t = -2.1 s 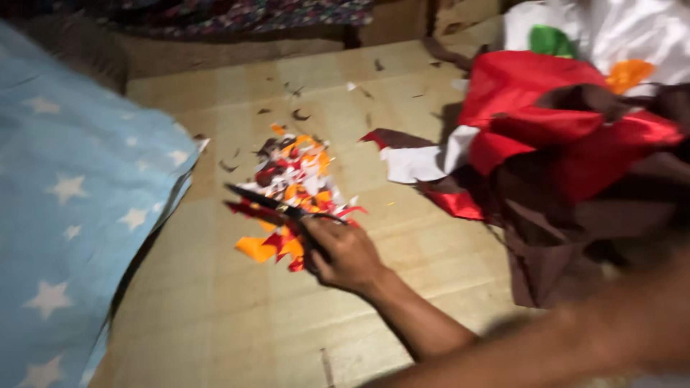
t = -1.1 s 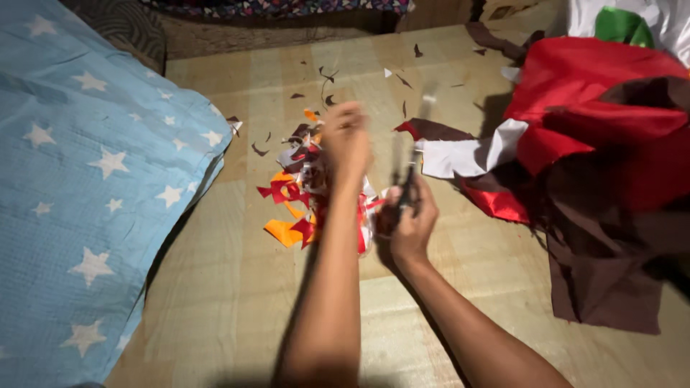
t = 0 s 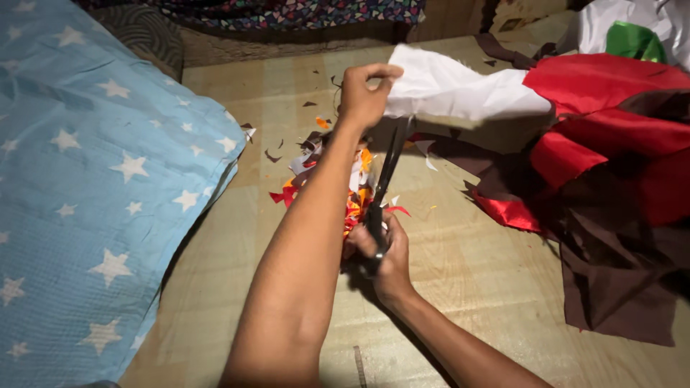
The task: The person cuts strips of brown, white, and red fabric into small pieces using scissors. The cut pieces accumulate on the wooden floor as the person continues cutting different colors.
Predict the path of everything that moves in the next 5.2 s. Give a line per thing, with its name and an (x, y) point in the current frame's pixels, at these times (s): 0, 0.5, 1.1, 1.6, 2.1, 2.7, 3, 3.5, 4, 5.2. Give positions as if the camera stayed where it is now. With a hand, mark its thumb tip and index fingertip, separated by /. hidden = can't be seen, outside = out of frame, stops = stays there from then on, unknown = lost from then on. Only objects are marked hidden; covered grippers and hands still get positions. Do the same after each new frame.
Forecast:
black scissors: (377, 203) (394, 237) (389, 216) (384, 198) (356, 214) (321, 248) (338, 234) (345, 225) (343, 226) (348, 220)
white fabric strip: (458, 92) (520, 140) (470, 158) stops
long brown fabric strip: (469, 156) (468, 146) (468, 140) (424, 110) (373, 128) (420, 169) (417, 184) (414, 191) (414, 191) (429, 198)
left hand: (394, 80)/(400, 70) (481, 122)/(492, 109) (441, 149)/(432, 138) (390, 115)/(392, 99) (362, 121)/(353, 124) (325, 158)/(318, 149) (331, 165)/(326, 161) (335, 178)/(330, 175) (335, 178)/(331, 176) (331, 175)/(325, 171)
right hand: (358, 233)/(363, 221) (390, 221)/(362, 216) (396, 215)/(374, 215) (382, 214)/(359, 226) (353, 236)/(339, 235) (320, 265)/(306, 270) (343, 240)/(321, 255) (349, 228)/(329, 245) (343, 230)/(327, 250) (339, 232)/(335, 251)

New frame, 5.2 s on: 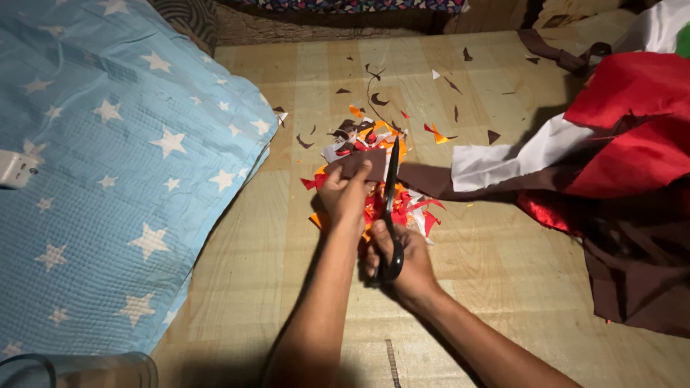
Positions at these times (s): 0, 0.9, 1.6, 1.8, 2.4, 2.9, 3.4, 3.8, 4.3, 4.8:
black scissors: (388, 210) (397, 190) (389, 196) (387, 195) (388, 195) (387, 197) (388, 196) (387, 197) stops
small brown fabric piece: (361, 165) (366, 147) (358, 143) (357, 143) (358, 144) (354, 142) (346, 141) (341, 143) (336, 139) (331, 137)
left hand: (366, 164)/(359, 160) (368, 146)/(365, 143) (359, 139)/(361, 146) (361, 140)/(362, 150) (361, 140)/(363, 143) (358, 140)/(357, 141) (350, 139)/(350, 138) (346, 142)/(345, 139) (335, 136)/(335, 136) (329, 135)/(327, 130)
right hand: (379, 221)/(371, 241) (398, 213)/(383, 216) (385, 220)/(376, 220) (381, 220)/(380, 227) (380, 220)/(381, 226) (379, 220)/(382, 228) (383, 224)/(390, 230) (385, 225)/(388, 229) (383, 226)/(384, 227) (383, 231)/(385, 230)

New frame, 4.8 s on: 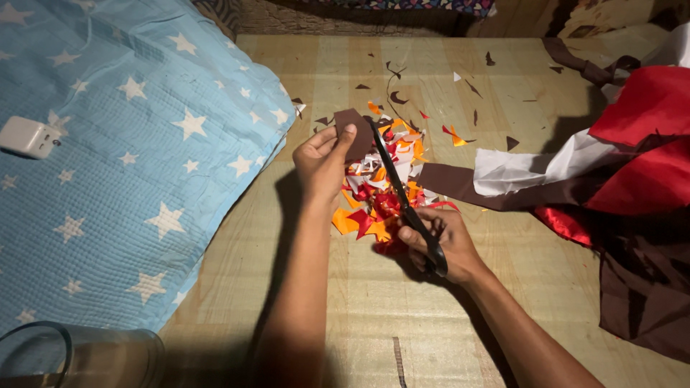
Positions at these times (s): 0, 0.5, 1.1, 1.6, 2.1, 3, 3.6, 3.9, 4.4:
small brown fabric piece: (354, 133) (364, 158) (365, 161) (364, 157) (356, 155) (349, 141) (356, 143) (357, 152) (365, 162)
left hand: (352, 130)/(350, 126) (366, 157)/(363, 152) (368, 161)/(365, 155) (365, 155)/(361, 149) (359, 151)/(356, 146) (348, 136)/(347, 133) (363, 143)/(366, 139) (367, 149)/(371, 147) (375, 163)/(379, 163)
right hand: (401, 232)/(402, 231) (414, 236)/(403, 232) (407, 234)/(402, 233) (407, 233)/(404, 233) (405, 233)/(404, 233) (403, 232)/(408, 233) (418, 231)/(410, 227) (414, 232)/(409, 227) (412, 234)/(409, 231)

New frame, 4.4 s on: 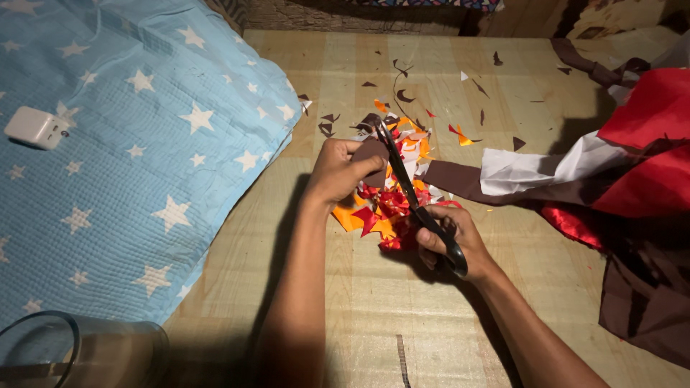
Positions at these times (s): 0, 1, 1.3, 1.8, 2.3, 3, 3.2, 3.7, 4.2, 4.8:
black scissors: (411, 196) (419, 193) (418, 191) (419, 190) (423, 188) (426, 187) (426, 187) (425, 189) (435, 198) (442, 223)
small brown fabric piece: (371, 161) (367, 138) (377, 132) (384, 136) (388, 137) (393, 140) (394, 140) (391, 139) (394, 164) (435, 193)
left hand: (382, 162)/(386, 162) (374, 133)/(375, 133) (377, 128)/(381, 129) (386, 131)/(390, 131) (389, 132)/(394, 130) (395, 133)/(390, 125) (396, 133)/(391, 124) (391, 133)/(392, 129) (415, 164)/(407, 169) (440, 184)/(436, 193)
right hand: (417, 234)/(414, 231) (422, 225)/(422, 226) (423, 225)/(414, 224) (423, 222)/(417, 224) (428, 217)/(414, 219) (434, 215)/(417, 215) (430, 215)/(417, 215) (424, 217)/(418, 219) (434, 223)/(443, 194) (463, 189)/(461, 176)

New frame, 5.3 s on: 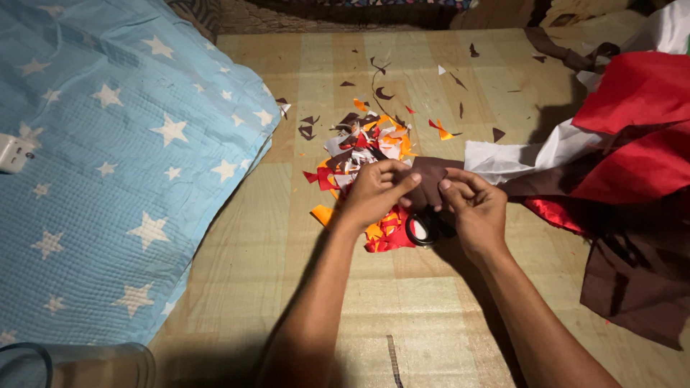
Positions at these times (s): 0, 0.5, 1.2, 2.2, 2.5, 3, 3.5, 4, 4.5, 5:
black scissors: (425, 220) (425, 220) (425, 220) (413, 184) (420, 170) (453, 156) (423, 165) (390, 184) (398, 181) (399, 176)
small brown fabric piece: (427, 183) (416, 181) (433, 173) (352, 136) (358, 137) (381, 145) (345, 128) (345, 120) (362, 125) (363, 125)
left hand: (416, 179)/(413, 176) (414, 182)/(410, 153) (410, 160)/(408, 153) (356, 143)/(349, 130) (355, 137)/(334, 116) (390, 146)/(387, 140) (346, 134)/(340, 132) (354, 130)/(351, 126) (374, 129)/(371, 130) (377, 131)/(372, 130)
right hand: (442, 183)/(442, 172) (441, 185)/(441, 174) (444, 181)/(447, 170) (428, 209)/(428, 200) (436, 195)/(431, 192) (442, 188)/(447, 187) (453, 192)/(412, 201) (418, 223)/(391, 223) (419, 217)/(395, 219) (424, 211)/(400, 216)

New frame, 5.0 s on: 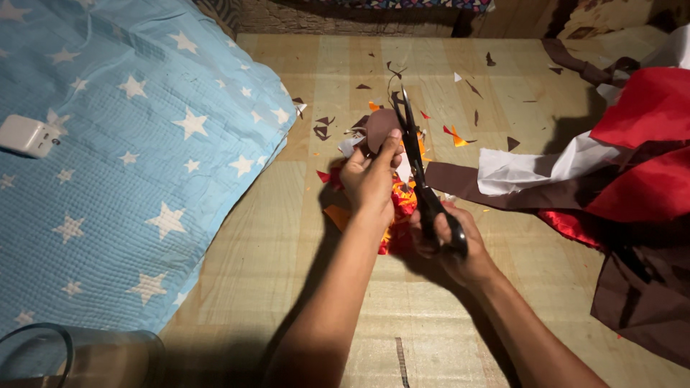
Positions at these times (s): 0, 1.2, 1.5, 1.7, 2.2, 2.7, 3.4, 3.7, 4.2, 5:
small brown fabric piece: (384, 129) (379, 125) (377, 123) (375, 120) (370, 119) (366, 116) (365, 117) (374, 121) (367, 119) (377, 128)
left hand: (397, 136)/(392, 135) (389, 134)/(383, 131) (384, 132)/(379, 131) (379, 130)/(374, 130) (375, 128)/(372, 130) (370, 125)/(367, 128) (367, 121)/(365, 129) (377, 124)/(375, 132) (368, 119)/(368, 122) (376, 126)/(374, 125)
right hand: (442, 217)/(416, 221) (439, 218)/(422, 223) (439, 218)/(421, 223) (436, 219)/(420, 225) (432, 220)/(418, 227) (428, 221)/(418, 230) (433, 224)/(418, 231) (436, 220)/(420, 228) (426, 223)/(418, 232) (437, 221)/(422, 229)

